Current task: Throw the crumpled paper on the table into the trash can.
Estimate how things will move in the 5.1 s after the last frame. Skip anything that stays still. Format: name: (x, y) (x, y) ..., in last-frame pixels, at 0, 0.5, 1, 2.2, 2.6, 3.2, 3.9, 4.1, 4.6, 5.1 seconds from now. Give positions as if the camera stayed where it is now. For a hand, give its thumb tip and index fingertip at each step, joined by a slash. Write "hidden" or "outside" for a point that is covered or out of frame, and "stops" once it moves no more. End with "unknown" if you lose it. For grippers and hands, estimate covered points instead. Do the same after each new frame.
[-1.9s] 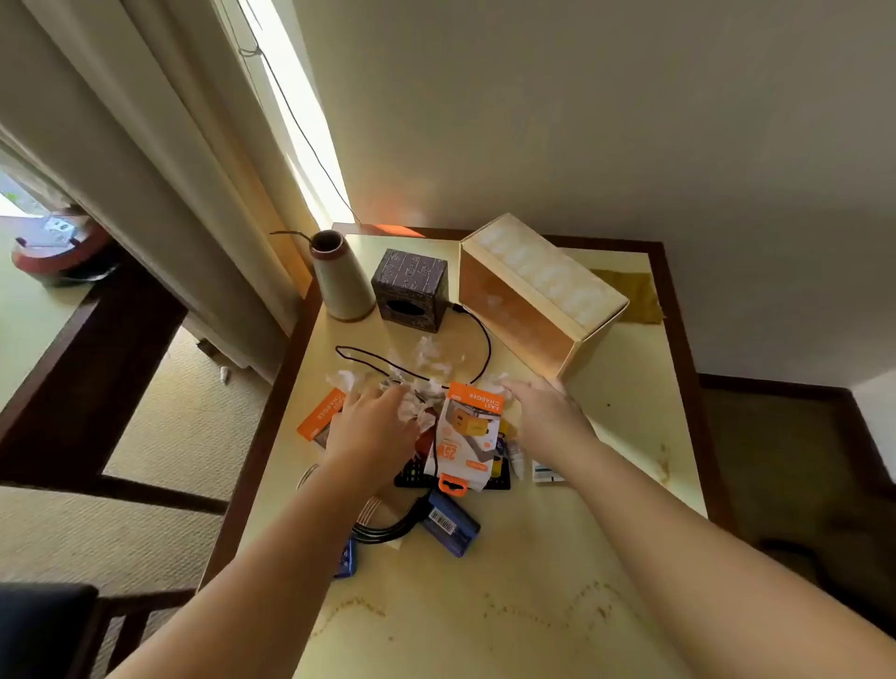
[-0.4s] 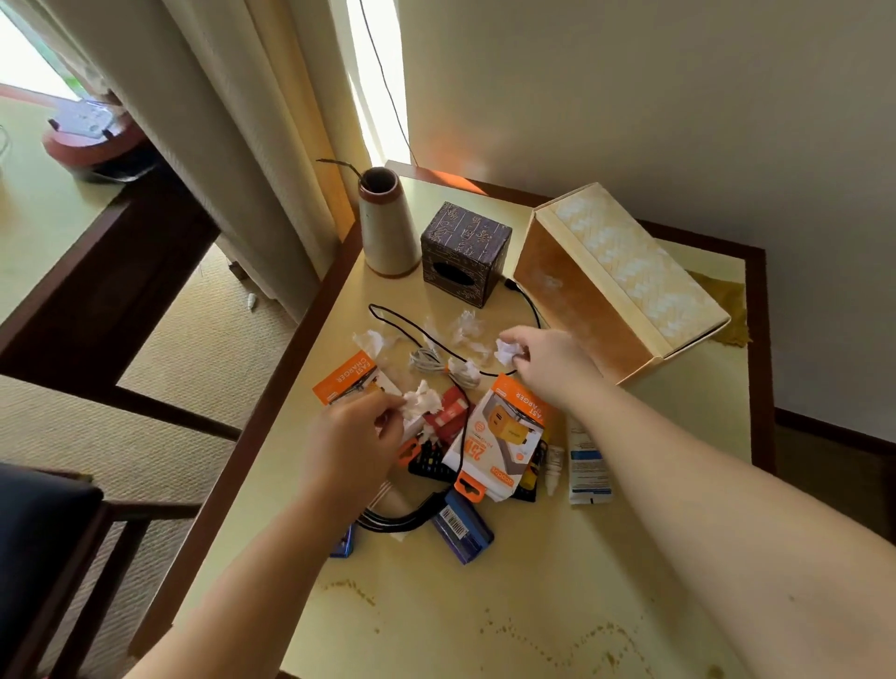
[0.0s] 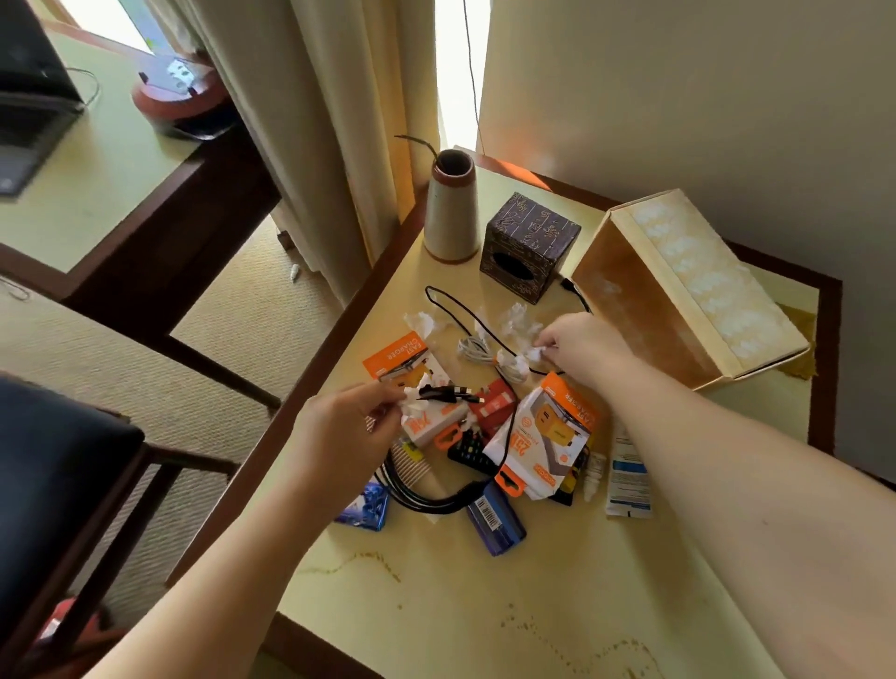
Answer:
crumpled white paper: (409, 400) (299, 471) (87, 655) hidden hidden hidden hidden hidden hidden hidden
crumpled white paper: (533, 354) (409, 389) (101, 670) hidden hidden hidden hidden hidden hidden hidden
left hand: (400, 414)/(409, 393) (275, 498)/(278, 477) (77, 664)/(80, 656) (12, 657)/(9, 616) (273, 503)/(282, 476) (426, 350)/(421, 337) (429, 335)/(422, 316) (421, 323)/(420, 318) (458, 342)/(439, 322) (460, 371)/(449, 344)
right hand: (545, 344)/(537, 342) (419, 407)/(422, 384) (110, 676)/(105, 663) (78, 620)/(53, 576) (434, 503)/(433, 456) (524, 367)/(528, 351) (523, 351)/(523, 357) (522, 357)/(521, 362) (505, 363)/(502, 362) (518, 361)/(512, 378)

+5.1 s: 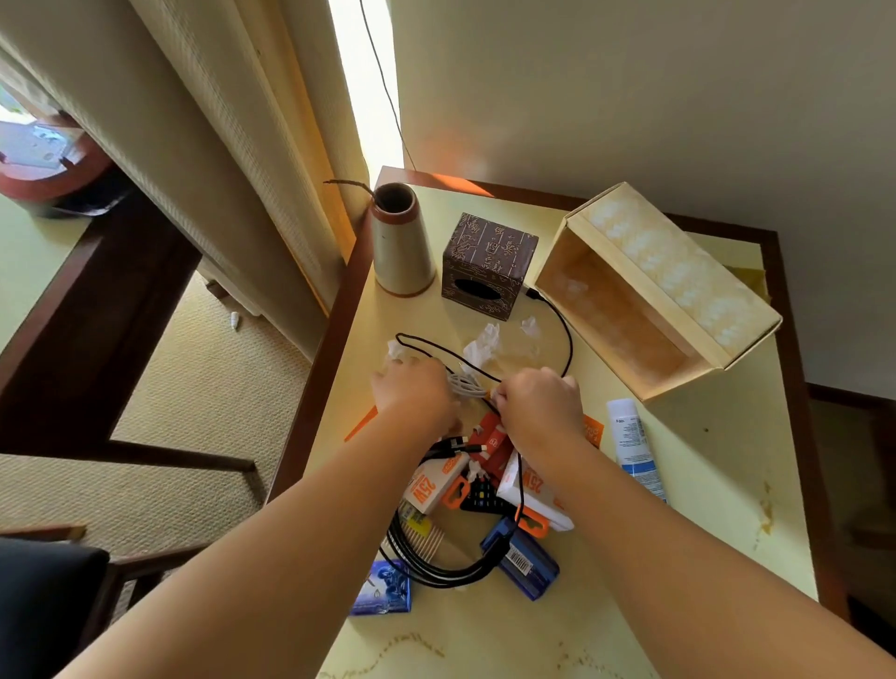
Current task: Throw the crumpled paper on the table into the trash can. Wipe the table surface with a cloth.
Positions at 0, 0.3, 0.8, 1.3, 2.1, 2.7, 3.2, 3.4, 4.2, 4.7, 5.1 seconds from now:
crumpled white paper: hidden hidden (416, 450) (372, 535) (327, 619) outside outside outside outside stops
small white paper scrap: hidden hidden (473, 478) (485, 479) (505, 481) outside outside (234, 673) outside outside hidden
left hand: (449, 413)/(430, 386) (427, 392)/(428, 395) (415, 466)/(414, 463) (395, 538)/(388, 532) (337, 657)/(325, 660) outside outside outside outside outside outside
right hand: (506, 389)/(504, 407) (498, 383)/(497, 394) (482, 484)/(487, 486) (479, 488)/(481, 498) (515, 491)/(523, 494) outside outside outside outside outside outside

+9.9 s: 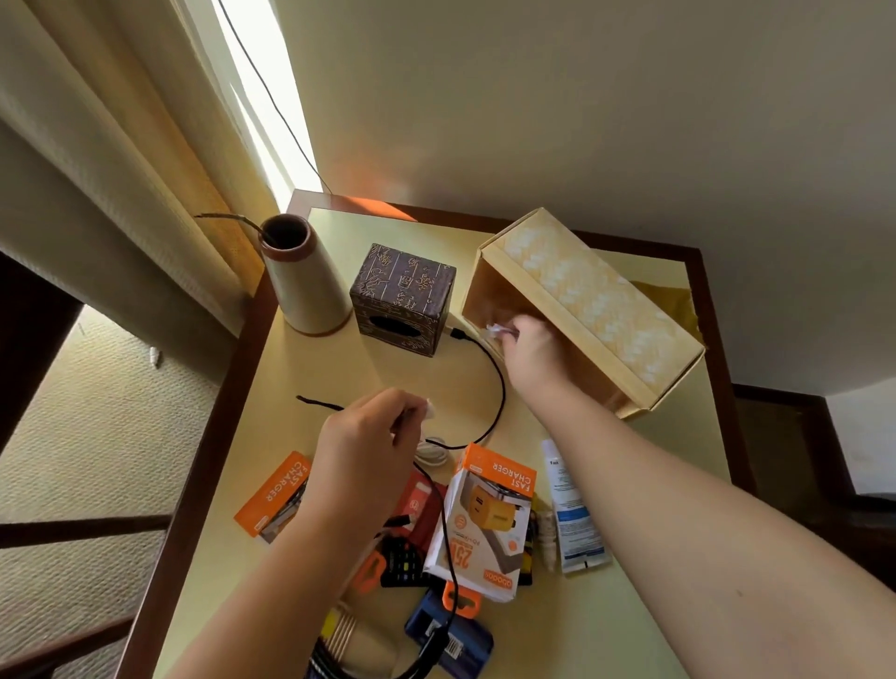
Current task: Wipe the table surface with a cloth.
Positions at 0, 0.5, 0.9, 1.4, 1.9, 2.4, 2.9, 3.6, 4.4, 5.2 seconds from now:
crumpled white paper: (500, 330) (493, 362) (499, 553) outside outside outside outside hidden hidden hidden
small white paper scrap: (426, 410) (405, 424) (372, 593) outside outside outside outside hidden hidden hidden
blue Lux soap bar: outside outside outside outside outside outside outside outside outside (290, 532)
blue soap bar with barcode: (449, 634) (449, 634) (449, 634) (449, 634) (449, 634) (449, 634) (449, 634) (449, 634) (451, 640) (597, 559)
left hand: (418, 417)/(426, 410) (399, 442)/(408, 427) (368, 606)/(374, 593) outside outside outside outside outside outside (303, 606)/(273, 519)
right hand: (507, 333)/(504, 331) (510, 366)/(505, 362) (521, 573)/(512, 551) outside outside outside outside outside outside/(465, 650) (592, 622)/(615, 567)

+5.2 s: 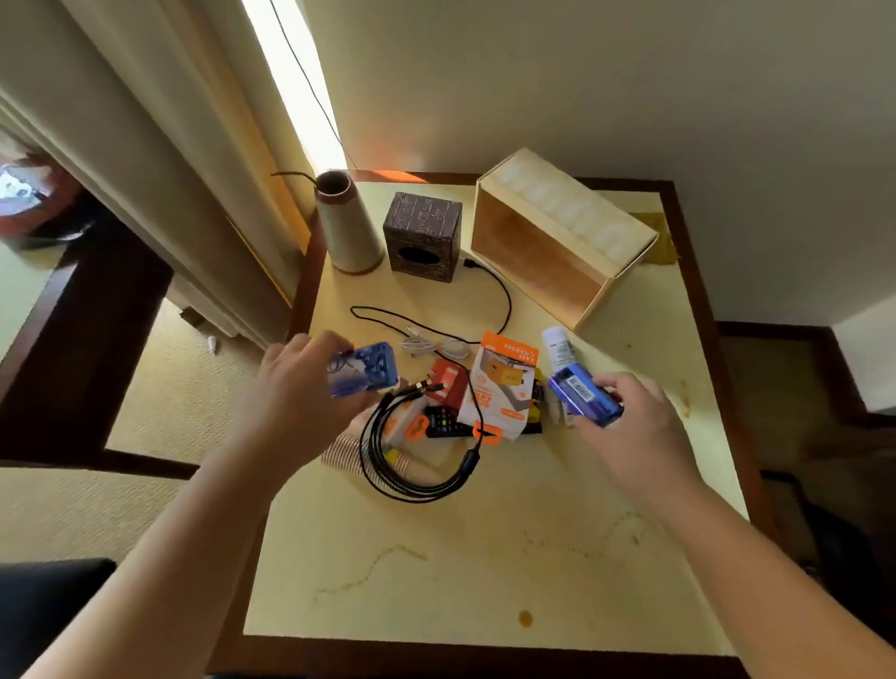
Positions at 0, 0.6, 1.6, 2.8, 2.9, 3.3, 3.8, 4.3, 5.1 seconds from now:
blue Lux soap bar: (363, 370) (424, 316) stops
blue soap bar with barcode: (585, 395) (509, 323) hidden hidden hidden hidden hidden (502, 327) (502, 327)
orange and white charger box: (500, 386) (500, 386) (465, 300) (485, 297) stops
orange and white charger box: (399, 417) (399, 417) (370, 383) (366, 350) stops
stack of paper cups: (377, 459) (377, 459) (377, 459) (387, 432) (388, 421) (385, 411) stops
black remote control: (459, 423) (459, 423) (459, 423) (475, 408) (470, 396) stops
coiled black cable: (417, 444) (417, 444) (417, 444) (417, 444) (417, 444) (417, 444) (423, 411) stops
mustard yellow cloth: (659, 238) (659, 238) (659, 238) (659, 238) (659, 238) (659, 238) (659, 238) (650, 233) (636, 452)
left hand: (379, 400)/(353, 351) (428, 327)/(423, 287) (373, 422)/(379, 378) (369, 446)/(363, 405) (371, 437)/(363, 397) (361, 439)/(350, 392) (400, 431)/(392, 437) (400, 476)/(362, 458) (406, 499)/(372, 469)
right hand: (579, 422)/(594, 385) (511, 331)/(514, 315) (462, 323)/(467, 284) (513, 428)/(507, 409) (512, 417)/(504, 402) (564, 403)/(582, 370) (562, 381)/(566, 348) (634, 278)/(639, 252) (635, 478)/(631, 456)

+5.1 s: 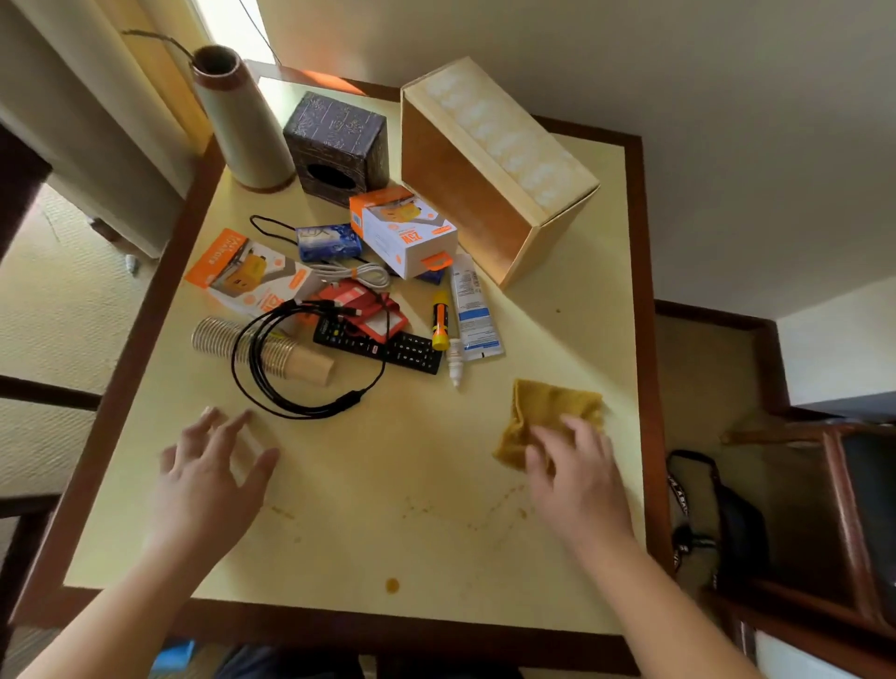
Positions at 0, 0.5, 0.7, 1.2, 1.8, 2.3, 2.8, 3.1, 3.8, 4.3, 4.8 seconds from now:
mustard yellow cloth: (549, 421) (514, 437) (364, 465) (92, 425) (192, 547) (410, 518) (524, 521) (626, 473) (596, 260) (550, 488) (571, 357)
left hand: (276, 450)/(245, 413) (184, 473)/(174, 436) (131, 526)/(128, 485) outside (110, 533)/(120, 483) (283, 500)/(277, 459) (383, 487)/(367, 444) stops
right hand: (533, 448)/(537, 425) (495, 436)/(540, 415) (347, 471)/(391, 427) (109, 445)/(75, 400) (200, 560)/(202, 495) (395, 524)/(404, 464) (500, 524)/(505, 468) (607, 465)/(619, 422) (583, 265)/(587, 232) (542, 516)/(521, 467) (555, 365)/(565, 327)

